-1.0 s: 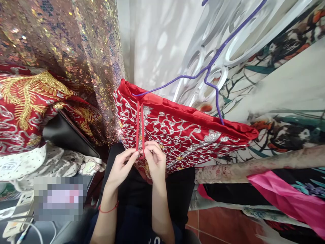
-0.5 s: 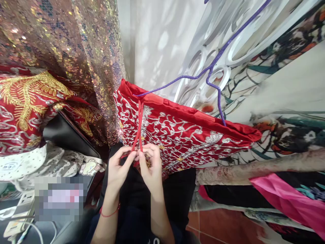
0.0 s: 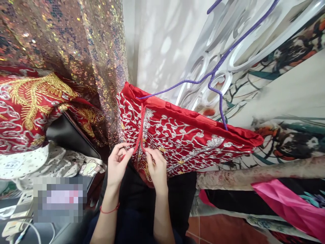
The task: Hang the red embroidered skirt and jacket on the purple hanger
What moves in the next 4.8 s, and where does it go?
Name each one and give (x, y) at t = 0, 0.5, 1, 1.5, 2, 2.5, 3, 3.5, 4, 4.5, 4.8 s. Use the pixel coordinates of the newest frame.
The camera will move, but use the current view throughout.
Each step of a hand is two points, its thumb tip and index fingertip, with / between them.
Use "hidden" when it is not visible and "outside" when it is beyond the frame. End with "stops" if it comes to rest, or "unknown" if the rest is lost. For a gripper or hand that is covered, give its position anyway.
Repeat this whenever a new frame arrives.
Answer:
red embroidered skirt: (177, 139) (177, 137) (177, 138) (177, 138) (169, 140) (176, 142) (185, 147) (164, 145) (164, 152) (164, 155) (163, 154)
left hand: (133, 149)/(129, 145) (136, 153)/(134, 154) (137, 156)/(134, 165) (137, 160)/(134, 148) (115, 120)/(115, 118) (140, 121)/(140, 115) (123, 104)/(124, 105) (114, 114)/(126, 115) (134, 114)/(133, 120) (144, 120)/(139, 123) (134, 104)/(133, 106)
right hand: (148, 154)/(143, 151) (139, 157)/(136, 153) (138, 149)/(136, 147) (142, 152)/(143, 140) (200, 146)/(202, 144) (151, 129)/(149, 120) (159, 112)/(154, 109) (172, 115)/(163, 115) (153, 118)/(145, 113) (142, 116)/(135, 113) (152, 108)/(147, 107)

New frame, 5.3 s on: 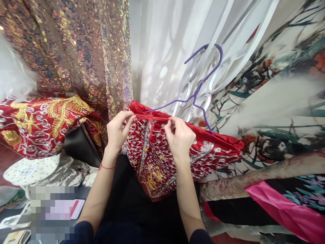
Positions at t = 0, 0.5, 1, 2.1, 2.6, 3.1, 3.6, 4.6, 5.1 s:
red embroidered skirt: (167, 156) (166, 157) (169, 152) (169, 150) (172, 156) stops
red and gold embroidered jacket: (47, 123) (47, 123) (47, 123) (47, 123) (59, 125) (66, 105) (105, 126) (100, 122) (114, 148)
left hand: (135, 118)/(134, 118) (130, 112)/(130, 113) (129, 107)/(129, 101) (130, 121)/(128, 109) (74, 155)/(76, 148) (31, 127)/(33, 123) (67, 78)/(61, 85) (23, 50)/(25, 57) (101, 104)/(95, 93)
right hand: (172, 121)/(169, 120) (174, 123)/(171, 125) (189, 132)/(186, 130) (189, 133)/(188, 123) (26, 152)/(13, 156) (29, 69)/(34, 76) (97, 90)/(107, 85) (96, 77)/(94, 75) unknown

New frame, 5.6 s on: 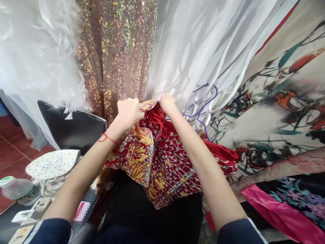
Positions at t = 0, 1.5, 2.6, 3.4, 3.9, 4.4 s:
red and gold embroidered jacket: (136, 148) (153, 161) (138, 139) (149, 130) (148, 140) (203, 156)
left hand: (140, 112)/(134, 107) (176, 121)/(176, 118) (141, 113)/(137, 108) (121, 132)/(120, 125) (139, 108)/(135, 107) (152, 111)/(149, 111)
right hand: (161, 99)/(161, 97) (206, 143)/(205, 144) (256, 141)/(256, 143) (215, 154)/(212, 154) (249, 159)/(248, 159) unknown

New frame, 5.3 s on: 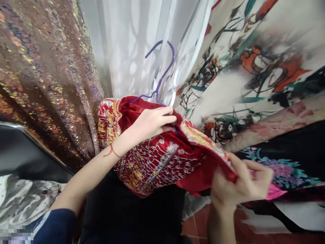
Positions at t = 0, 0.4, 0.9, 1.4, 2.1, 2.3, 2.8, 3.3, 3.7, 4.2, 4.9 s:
red and gold embroidered jacket: (183, 139) (173, 135) (162, 139) (159, 138) (153, 140) (153, 141) (149, 141) (142, 141) (155, 141) (143, 145) (146, 138)
left hand: (174, 125)/(171, 124) (169, 119)/(170, 122) (163, 158)/(160, 154) (151, 146)/(150, 145) (144, 172)/(144, 167) (135, 160)/(135, 157) (139, 161)/(138, 161) (129, 171)/(124, 169) (113, 167)/(109, 175) (155, 188)/(154, 193) (144, 162)/(144, 164)
right hand: (223, 158)/(222, 152) (167, 165)/(169, 153) (203, 136)/(198, 126) (196, 139)/(205, 141) (201, 152)/(204, 145) (204, 155)/(205, 150) (177, 146)/(192, 135) (170, 138)/(179, 132) (120, 134)/(131, 130) (158, 125)/(159, 129) (158, 136)/(165, 127)

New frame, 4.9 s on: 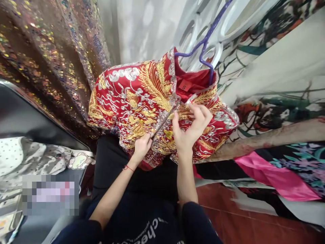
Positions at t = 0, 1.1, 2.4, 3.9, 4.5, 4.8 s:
red and gold embroidered jacket: (157, 115) (157, 114) (158, 109) (161, 108) stops
left hand: (150, 140)/(151, 142) (140, 145)/(139, 145) (146, 151)/(146, 150) (148, 154)/(144, 148) (149, 151)/(146, 149) (146, 150)/(144, 148)
right hand: (177, 114)/(188, 103) (155, 150)/(154, 149) (150, 155)/(153, 148) (151, 153)/(153, 150) (150, 153)/(152, 157) (149, 155)/(147, 162)

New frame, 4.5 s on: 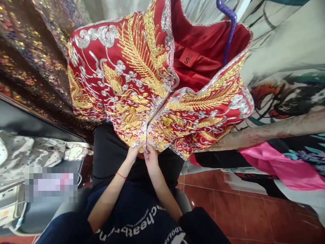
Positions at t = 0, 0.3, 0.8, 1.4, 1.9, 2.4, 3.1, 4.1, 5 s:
red and gold embroidered jacket: (157, 95) (157, 94) (160, 95) (158, 94) (159, 95) (156, 94) (157, 98) (153, 98) (159, 107)
left hand: (146, 142)/(143, 139) (143, 141)/(141, 138) (144, 146)/(143, 142) (144, 150)/(141, 146) (142, 148)/(138, 144) (142, 149)/(137, 143) (142, 140)/(142, 142) (144, 135)/(142, 138) (138, 34)/(124, 45)
right hand: (147, 143)/(149, 147) (146, 146)/(144, 152) (145, 145)/(145, 152) (143, 148)/(145, 154) (142, 145)/(143, 151) (151, 133)/(148, 139) (145, 137)/(142, 145) (166, 99)/(153, 107) (230, 85)/(224, 84)

